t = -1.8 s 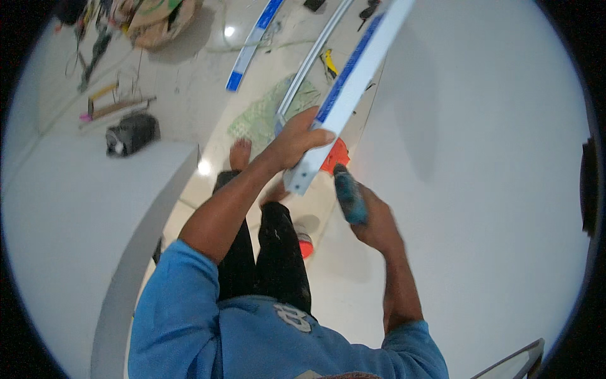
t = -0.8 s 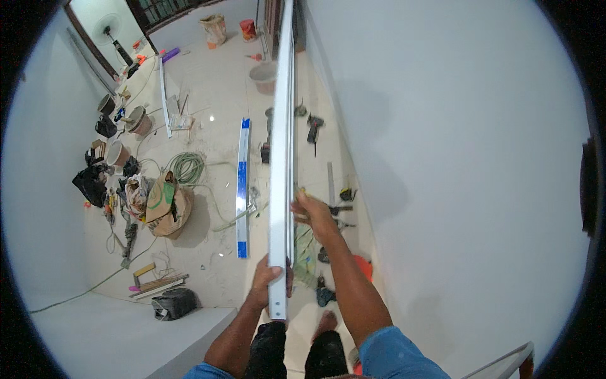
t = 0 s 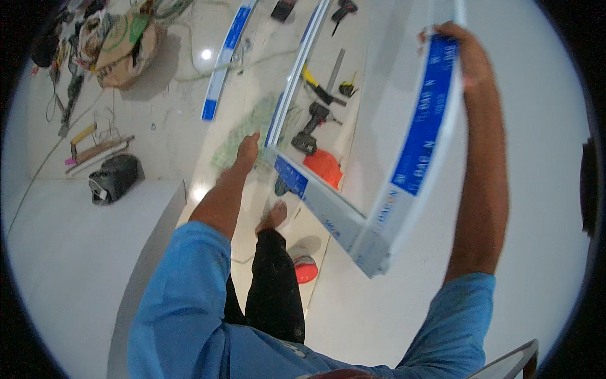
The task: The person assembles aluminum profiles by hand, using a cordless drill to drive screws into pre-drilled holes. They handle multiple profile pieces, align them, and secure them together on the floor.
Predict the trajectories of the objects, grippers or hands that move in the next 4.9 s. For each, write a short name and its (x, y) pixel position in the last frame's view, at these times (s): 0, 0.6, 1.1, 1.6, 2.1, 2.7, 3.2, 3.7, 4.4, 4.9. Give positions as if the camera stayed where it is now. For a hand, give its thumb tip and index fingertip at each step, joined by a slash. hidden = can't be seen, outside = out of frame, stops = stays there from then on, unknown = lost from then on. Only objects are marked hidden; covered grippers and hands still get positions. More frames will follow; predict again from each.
white aluminum frame with blue labels: (428, 123) (396, 127) (393, 121) (413, 133) (413, 145) stops
left hand: (265, 134)/(263, 135) (261, 195)/(260, 202) (227, 234)/(221, 230) (207, 284)/(200, 275) (230, 359)/(226, 354) (231, 369)/(230, 355) (235, 370)/(233, 358) outside/(233, 368) (293, 366)/(291, 356) (259, 303)/(265, 283)
right hand: (441, 36)/(430, 39) (414, 57)/(407, 58) (392, 64)/(393, 62) (358, 159)/(356, 144) (344, 248)/(349, 241) (343, 264)/(344, 265) (341, 247)/(341, 248) (334, 255)/(335, 258) (360, 255)/(363, 240) (327, 288)/(322, 281)

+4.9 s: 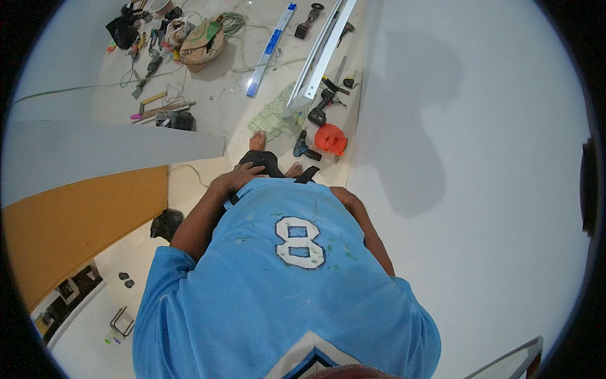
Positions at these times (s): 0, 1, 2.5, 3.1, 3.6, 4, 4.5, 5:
left hand: (258, 190)/(267, 177) (256, 195)/(263, 187) (235, 184)/(237, 195) (236, 183)/(238, 189) (225, 177)/(230, 179) (221, 171)/(224, 177) (224, 169)/(225, 174) (228, 176)/(230, 179)
right hand: (320, 188)/(319, 194) (319, 193)/(324, 192) (347, 187)/(350, 192) (347, 179)/(349, 181) (343, 181)/(344, 184) (340, 183)/(340, 186) (339, 181)/(340, 185) (330, 172)/(333, 174)

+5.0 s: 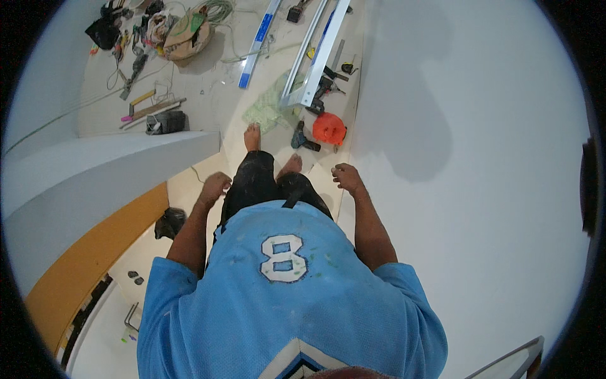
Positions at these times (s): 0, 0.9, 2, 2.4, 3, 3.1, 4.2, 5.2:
white aluminum frame with blue labels: (327, 47) (327, 47) (338, 38) (372, 33) (411, 25) (426, 21) (499, 28) hidden
left hand: (227, 181)/(229, 184) (246, 128)/(245, 128) (293, 56)/(293, 59) (301, 74)/(289, 73) (317, 88)/(313, 86) (321, 95)/(316, 94) (345, 106)/(346, 111) outside
right hand: (331, 171)/(333, 171) (315, 124)/(312, 129) (285, 113)/(278, 120) (296, 118)/(287, 126) (321, 140)/(310, 152) (334, 146)/(322, 158) (417, 145)/(396, 164) (472, 86)/(446, 109)

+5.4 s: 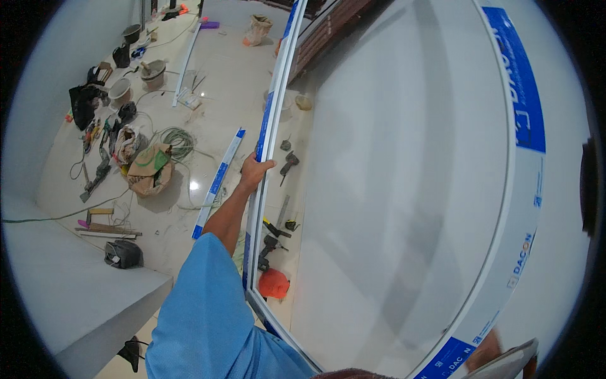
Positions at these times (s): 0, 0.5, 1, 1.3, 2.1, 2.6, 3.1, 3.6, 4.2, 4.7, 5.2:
white aluminum frame with blue labels: (526, 171) (519, 119) (551, 204) (493, 262) (392, 278) (440, 331) (525, 257) (517, 196) (420, 174) (391, 172) (371, 159)
left hand: (274, 163)/(266, 160) (260, 161)/(251, 159) (220, 119)/(236, 118) (224, 64)/(235, 73) (201, 14)/(216, 23) (252, 82)/(263, 91) (270, 169)/(276, 183) (286, 207)/(292, 218) (271, 235)/(265, 228) (278, 214)/(277, 209) (281, 195)/(275, 191)
right hand: (445, 303)/(426, 293) (510, 134)/(510, 132) (518, 269)/(523, 234) (465, 297)/(483, 261) (510, 274)/(504, 249) (516, 309)/(519, 295) (439, 320)/(463, 302) (434, 319)/(458, 300) (335, 290)/(348, 261) (321, 213)/(345, 205) (318, 194)/(340, 180)

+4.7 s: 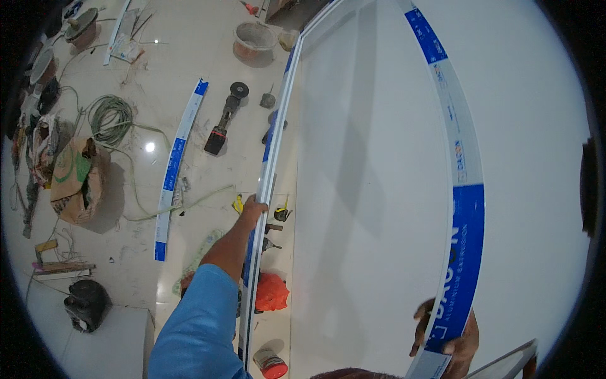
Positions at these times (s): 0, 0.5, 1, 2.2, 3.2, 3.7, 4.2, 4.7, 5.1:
white aluminum frame with blue labels: (468, 194) (446, 170) (424, 190) (259, 313) (259, 352) (273, 330) (279, 324) (285, 324) (287, 318)
teal cordless drill: (240, 305) (240, 305) (240, 305) (240, 305) (242, 327) outside outside outside outside
left hand: (265, 209)/(260, 199) (263, 178)/(252, 168) (251, 192)/(245, 177) (271, 378)/(262, 346) (266, 373)/(258, 346) (272, 352)/(269, 333) (278, 350)/(275, 330) (283, 351)/(278, 332) (286, 349)/(280, 329)
right hand: (445, 326)/(444, 274) (415, 266)/(424, 217) (393, 242)/(396, 203) unknown

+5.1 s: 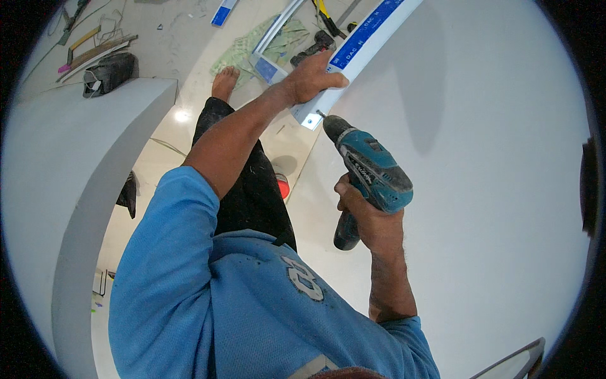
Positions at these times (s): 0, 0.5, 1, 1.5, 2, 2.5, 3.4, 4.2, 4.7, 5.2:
teal cordless drill: (369, 172) (373, 178) (379, 186) (367, 185) (364, 184) (370, 179) (379, 183) (377, 182) (371, 180) (384, 179)
right hand: (337, 188)/(344, 173) (341, 190)/(346, 183) (347, 199)/(351, 188) (337, 200)/(344, 179) (340, 198)/(357, 159) (343, 196)/(346, 186) (350, 199)/(356, 177) (349, 195)/(356, 173) (348, 200)/(360, 150) (356, 200)/(360, 184)

